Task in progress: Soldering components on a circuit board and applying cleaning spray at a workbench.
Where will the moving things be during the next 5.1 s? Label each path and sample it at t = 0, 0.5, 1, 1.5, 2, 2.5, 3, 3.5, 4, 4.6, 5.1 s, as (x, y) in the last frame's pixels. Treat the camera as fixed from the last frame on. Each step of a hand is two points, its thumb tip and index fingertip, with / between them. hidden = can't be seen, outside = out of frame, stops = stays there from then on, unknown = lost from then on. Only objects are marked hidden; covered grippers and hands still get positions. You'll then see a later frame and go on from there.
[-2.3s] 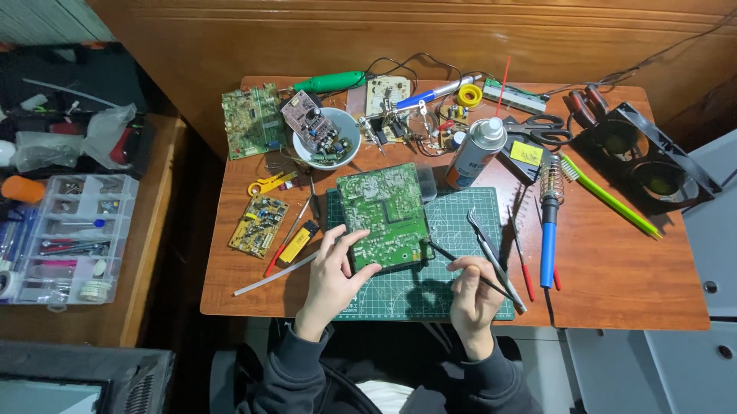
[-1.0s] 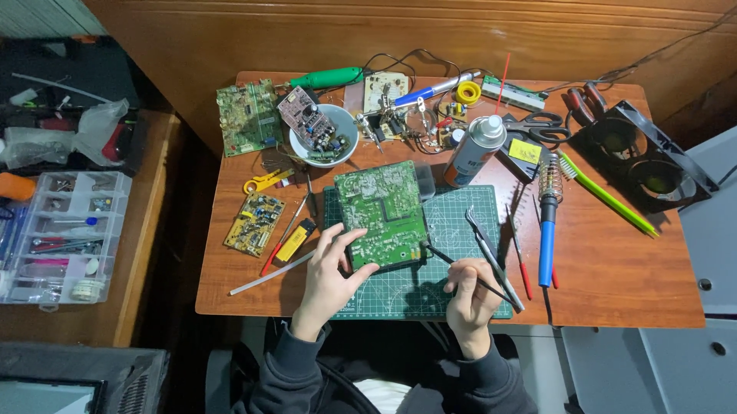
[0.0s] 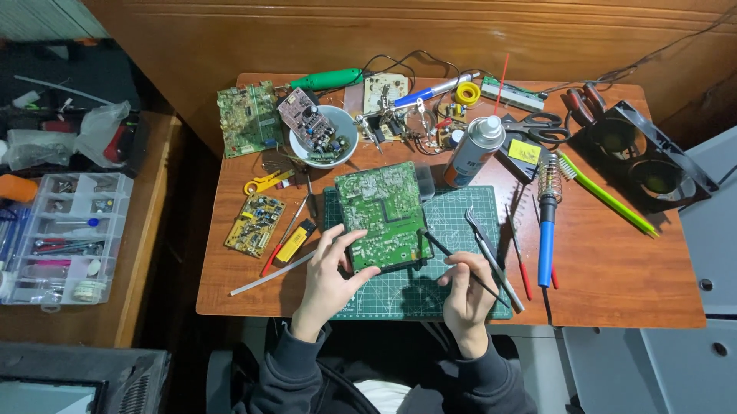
thin black brush: (466, 269) (462, 285) (453, 280) (439, 280) (432, 275) (435, 275) (450, 278) (440, 278) (436, 279) (435, 282) (440, 277)
left hand: (377, 269)/(362, 233) (376, 270)/(364, 233) (371, 273)/(360, 230) (367, 275)/(359, 243) (365, 273)/(359, 237) (368, 271)/(362, 235) (369, 272)/(363, 241) (359, 261)/(365, 238) stops
right hand: (467, 263)/(451, 261) (468, 278)/(447, 291) (464, 276)/(437, 281) (453, 279)/(428, 285) (442, 273)/(418, 280) (443, 274)/(422, 272) (461, 271)/(437, 276) (447, 270)/(426, 278) (435, 269)/(418, 280) (436, 277)/(417, 283) (451, 271)/(427, 281)

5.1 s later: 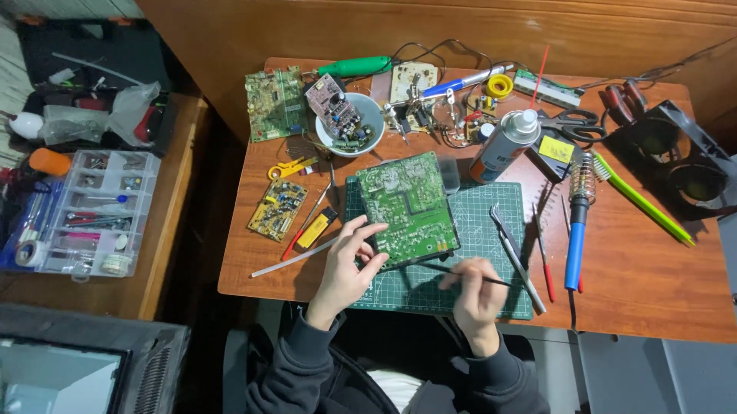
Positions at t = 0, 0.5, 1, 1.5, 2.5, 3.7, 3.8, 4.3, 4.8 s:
right hand: (475, 268)/(449, 276) (451, 274)/(432, 285) (476, 270)/(451, 274) (459, 275)/(439, 281) (461, 277)/(443, 281) (470, 275)/(450, 283) (477, 275)/(459, 283) (469, 278)/(446, 285) (464, 274)/(442, 282)

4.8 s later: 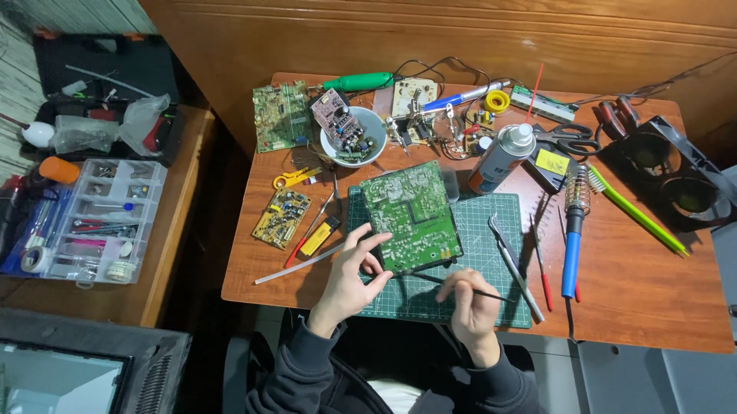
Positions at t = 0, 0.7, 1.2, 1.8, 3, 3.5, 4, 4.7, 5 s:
thin black brush: (461, 287) (454, 286) (475, 285) (452, 290) (466, 293) (461, 289) (467, 292) (483, 283) (470, 282)
right hand: (463, 282)/(442, 289) (456, 279)/(438, 283) (483, 274)/(462, 282) (450, 284)/(435, 290) (474, 288)/(453, 292) (459, 285)/(441, 284) (478, 283)/(456, 288) (494, 277)/(469, 276) (480, 280)/(456, 280)

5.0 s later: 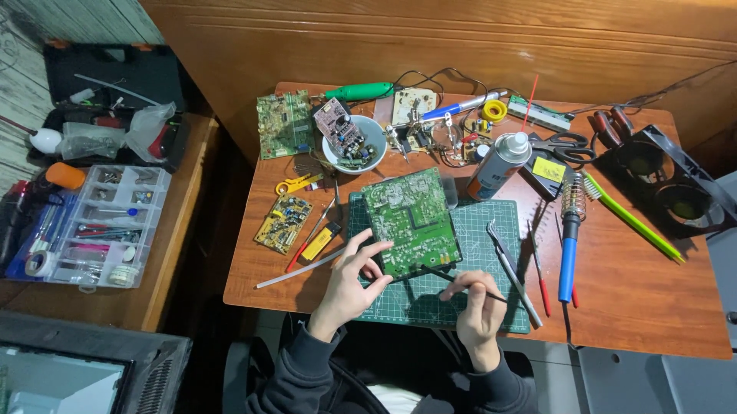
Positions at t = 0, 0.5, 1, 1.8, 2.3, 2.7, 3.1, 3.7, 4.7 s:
thin black brush: (469, 286) (460, 283) (459, 284) (467, 283) (466, 284) (476, 289) (478, 289) (479, 291) (489, 289)
right hand: (478, 284)/(455, 284) (466, 283)/(446, 281) (467, 285)/(446, 279) (476, 282)/(452, 281) (477, 281)/(454, 282) (485, 280)/(460, 283) (486, 283)/(462, 286) (487, 283)/(461, 291) (493, 285)/(470, 284)

